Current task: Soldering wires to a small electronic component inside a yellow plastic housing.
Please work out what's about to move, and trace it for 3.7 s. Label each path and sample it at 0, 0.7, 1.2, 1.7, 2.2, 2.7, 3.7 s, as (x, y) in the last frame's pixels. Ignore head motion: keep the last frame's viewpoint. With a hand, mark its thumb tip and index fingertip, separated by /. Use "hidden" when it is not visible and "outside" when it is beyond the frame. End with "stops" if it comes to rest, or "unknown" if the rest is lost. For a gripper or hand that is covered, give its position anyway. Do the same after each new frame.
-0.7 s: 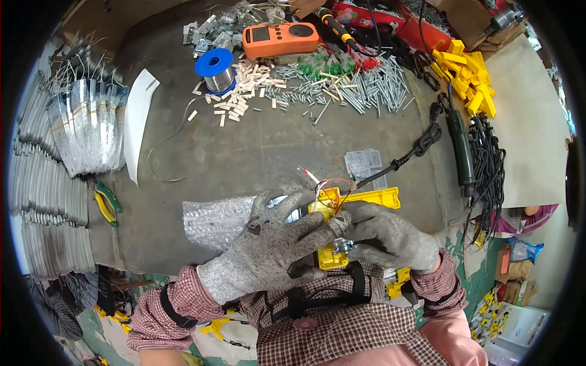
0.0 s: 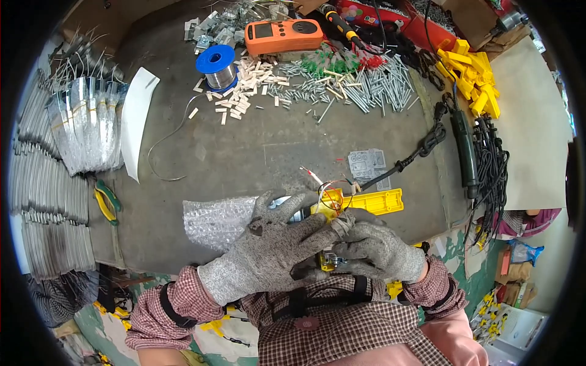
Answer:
black and orange soldering iron: (334, 19) (334, 19) (425, 66) (421, 214) (419, 214) (418, 214) (400, 209)
strand of solder wire: (151, 148) (186, 151) (230, 155) (244, 159) (243, 157) (244, 157) (232, 144)
left hand: (316, 276)/(344, 221) (171, 193)/(172, 180) (282, 215)/(286, 206) (290, 222)/(309, 190) (297, 209)/(306, 194) (299, 210)/(308, 192) (285, 194)/(289, 167)
right hand: (341, 269)/(330, 254) (362, 102)/(361, 74) (433, 79)/(436, 68) (434, 234)/(445, 216) (436, 231)/(443, 207) (432, 241)/(441, 209) (414, 243)/(428, 202)

